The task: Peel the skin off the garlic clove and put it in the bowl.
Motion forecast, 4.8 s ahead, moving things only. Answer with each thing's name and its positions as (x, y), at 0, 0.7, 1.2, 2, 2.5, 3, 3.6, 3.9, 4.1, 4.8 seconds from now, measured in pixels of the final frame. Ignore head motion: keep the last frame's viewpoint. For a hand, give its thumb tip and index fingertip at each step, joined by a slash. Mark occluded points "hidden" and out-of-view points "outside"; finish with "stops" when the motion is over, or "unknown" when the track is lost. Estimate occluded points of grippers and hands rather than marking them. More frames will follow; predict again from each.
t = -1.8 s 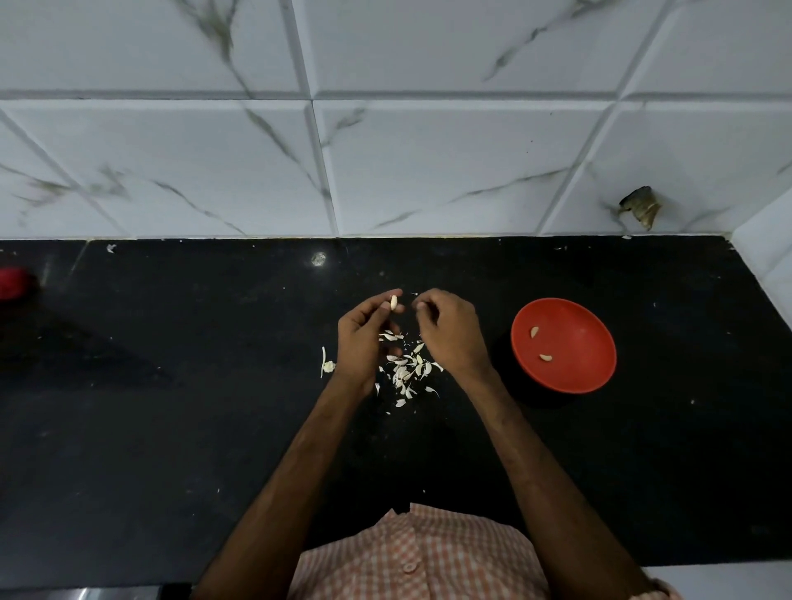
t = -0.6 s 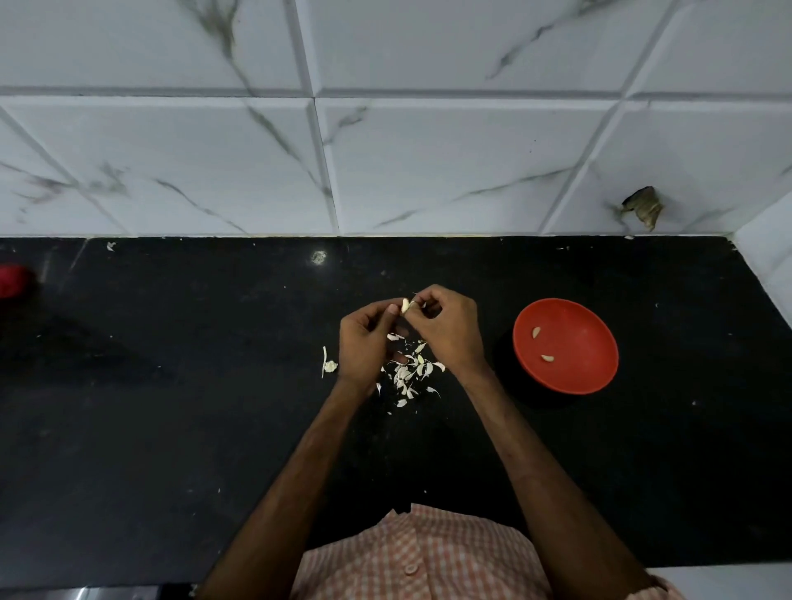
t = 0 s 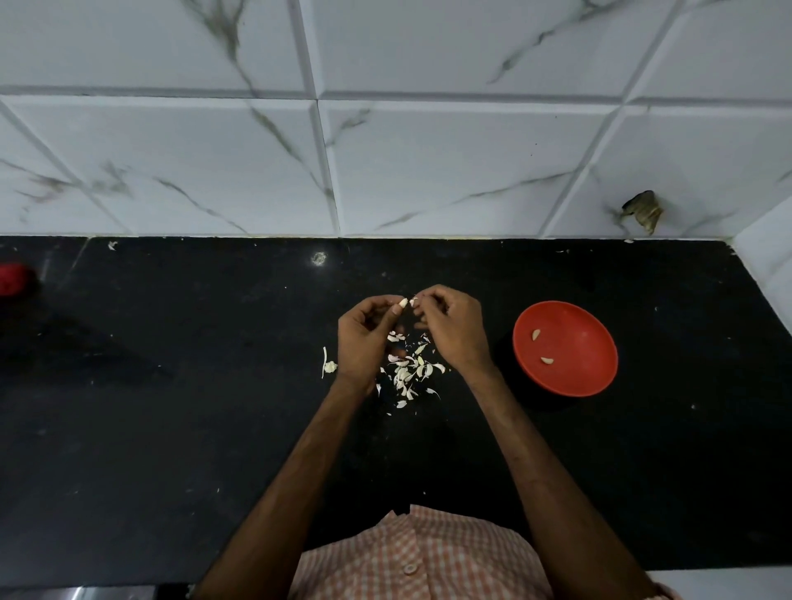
right hand: (422, 299)/(413, 303) (410, 309)/(411, 309) (413, 302)/(407, 304) (406, 303)/(407, 302) (402, 307)/(409, 306) (407, 304)/(410, 304) (418, 303)/(415, 311) (404, 328)/(410, 333) (396, 336)/(407, 345) (421, 296)/(415, 322)

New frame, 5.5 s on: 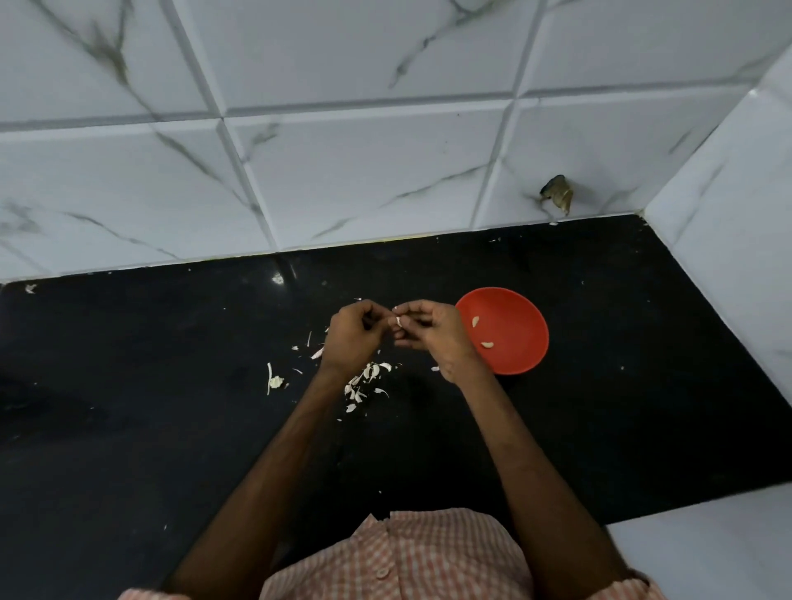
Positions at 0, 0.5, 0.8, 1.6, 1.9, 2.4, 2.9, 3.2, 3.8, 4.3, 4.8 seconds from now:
small garlic clove: (397, 320) (487, 323) (477, 321) stops
small garlic clove: hidden hidden hidden hidden hidden hidden hidden hidden (336, 362) (349, 342) (344, 328)
left hand: (391, 319)/(392, 319) (410, 336)/(423, 329) (387, 335)/(395, 333) (348, 378)/(345, 376) (345, 391)/(337, 374) (345, 379)/(337, 375) (340, 387)/(338, 377) (337, 383)/(337, 377) (329, 363)/(335, 361) (345, 340)/(346, 344) (340, 327)/(342, 329)
right hand: (401, 323)/(395, 314) (494, 335)/(487, 324) (493, 320)/(481, 326) (391, 380)/(380, 367) (371, 380)/(370, 365) (390, 362)/(381, 360) (375, 363)/(370, 361) (373, 363)/(372, 356) (374, 355)/(372, 347) (353, 346)/(348, 337) (349, 327)/(347, 327)

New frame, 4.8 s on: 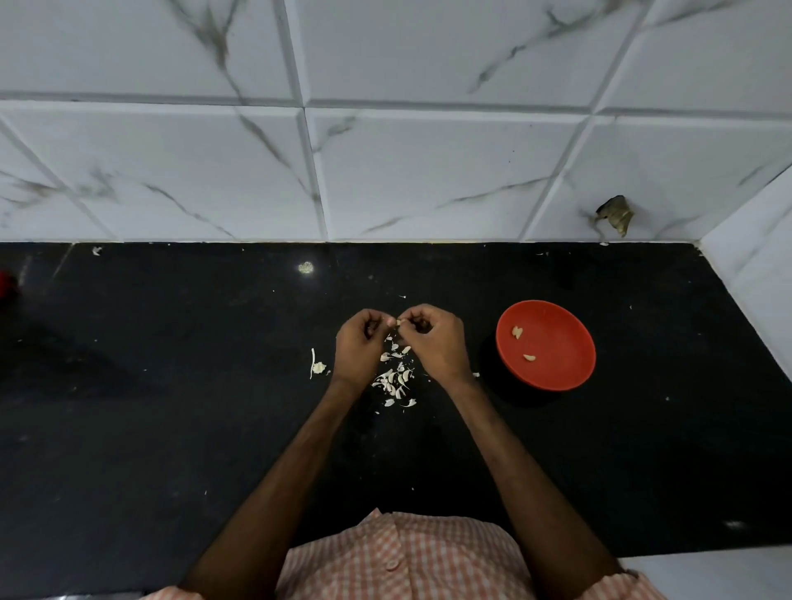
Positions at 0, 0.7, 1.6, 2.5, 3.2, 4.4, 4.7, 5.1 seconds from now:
small garlic clove: (396, 323) (398, 306) (433, 305) (520, 337) stops
left hand: (390, 322)/(393, 324) (387, 306)/(401, 315) (431, 308)/(431, 314) (474, 340)/(485, 330) (397, 349)/(399, 345) (402, 357)/(401, 358) (399, 356)/(404, 356) (392, 338)/(395, 345)
right hand: (400, 323)/(399, 323) (407, 312)/(403, 302) (449, 312)/(461, 346) (535, 333)/(519, 337) (429, 364)/(421, 348) (404, 350)/(408, 361) (401, 350)/(411, 363) (412, 335)/(411, 346)

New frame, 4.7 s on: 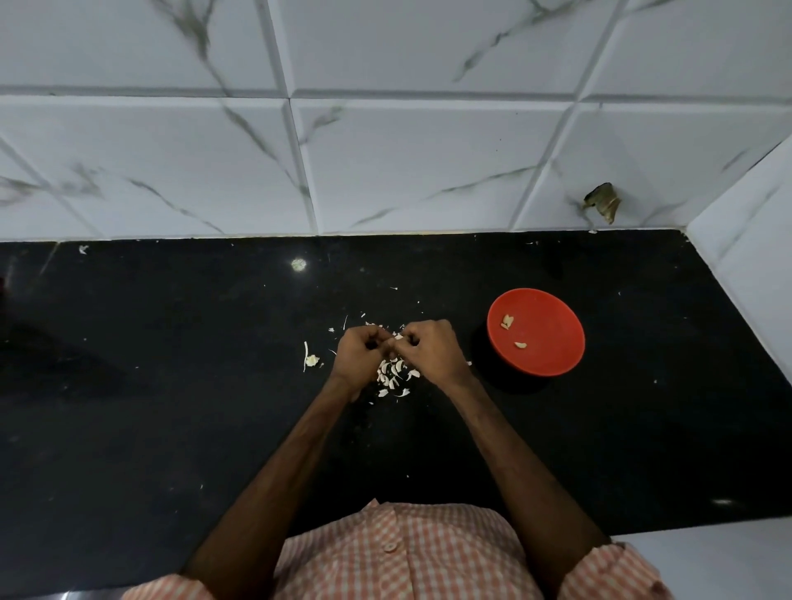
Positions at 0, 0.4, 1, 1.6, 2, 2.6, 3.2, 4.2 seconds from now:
curved garlic clove: (390, 341) (393, 326) (396, 325) (397, 329) (392, 323) (385, 319) (382, 307) (382, 312)
left hand: (391, 347)/(396, 346) (384, 329)/(387, 336) (393, 328)/(392, 333) (394, 334)/(389, 341) (389, 328)/(394, 330) (380, 321)/(390, 325) (379, 312)/(386, 302) (373, 315)/(380, 328)
right hand: (393, 340)/(403, 353) (403, 325)/(403, 336) (406, 329)/(398, 328) (401, 330)/(401, 332) (400, 326)/(396, 325) (394, 322)/(392, 325) (387, 310)/(381, 320) (388, 317)/(384, 308)

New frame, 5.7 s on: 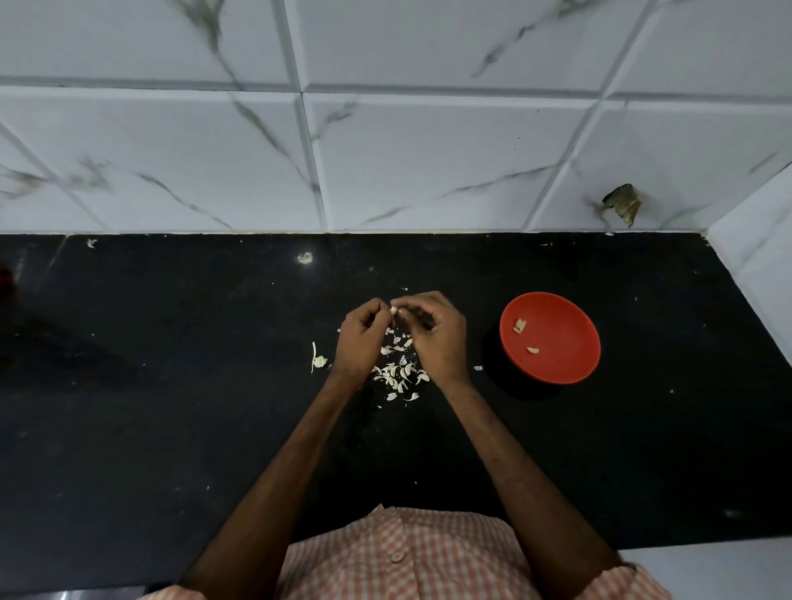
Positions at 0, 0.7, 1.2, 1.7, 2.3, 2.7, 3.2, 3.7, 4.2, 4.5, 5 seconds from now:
curved garlic clove: (394, 309) (406, 307) (400, 314) (407, 321) (403, 322) (402, 326) (398, 321) (401, 314) stops
left hand: (389, 310)/(392, 328) (375, 312)/(376, 341) (400, 316)/(394, 327) (401, 323)/(398, 339) (399, 323)/(397, 342) (401, 328)/(399, 345) (394, 318)/(399, 342) (397, 316)/(400, 332) (398, 319)/(411, 333) (393, 319)/(407, 333) (389, 317)/(394, 335)
right hand: (402, 313)/(396, 300) (416, 306)/(404, 304) (409, 314)/(402, 309) (412, 312)/(411, 332) (410, 319)/(402, 315) (407, 321)/(410, 329) (401, 322)/(402, 318) (412, 309)/(409, 314) (411, 316)/(407, 311) stops

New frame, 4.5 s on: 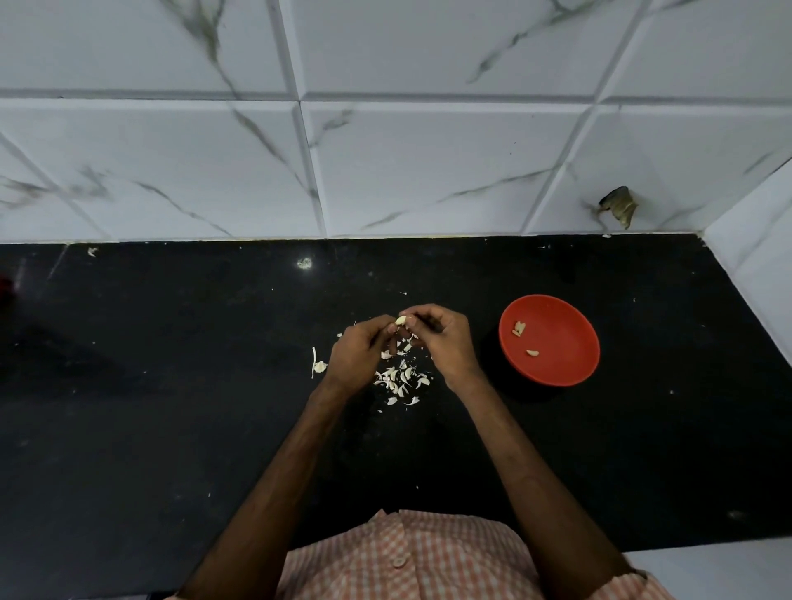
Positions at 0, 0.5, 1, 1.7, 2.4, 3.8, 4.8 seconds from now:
curved garlic clove: (401, 320) (399, 318) (406, 314) (406, 315) (394, 313) (407, 317) (518, 344)
left hand: (392, 323)/(406, 337) (388, 321)/(394, 340) (391, 334)/(388, 329) (389, 323)/(393, 320) (392, 322)/(389, 317) (396, 317)/(400, 318) (403, 357)/(401, 354)
right hand: (410, 322)/(404, 315) (403, 326)/(400, 314) (410, 323)/(408, 307) (409, 325)/(409, 305) (409, 327)/(411, 312) (415, 313)/(421, 303) (453, 357)/(443, 339)

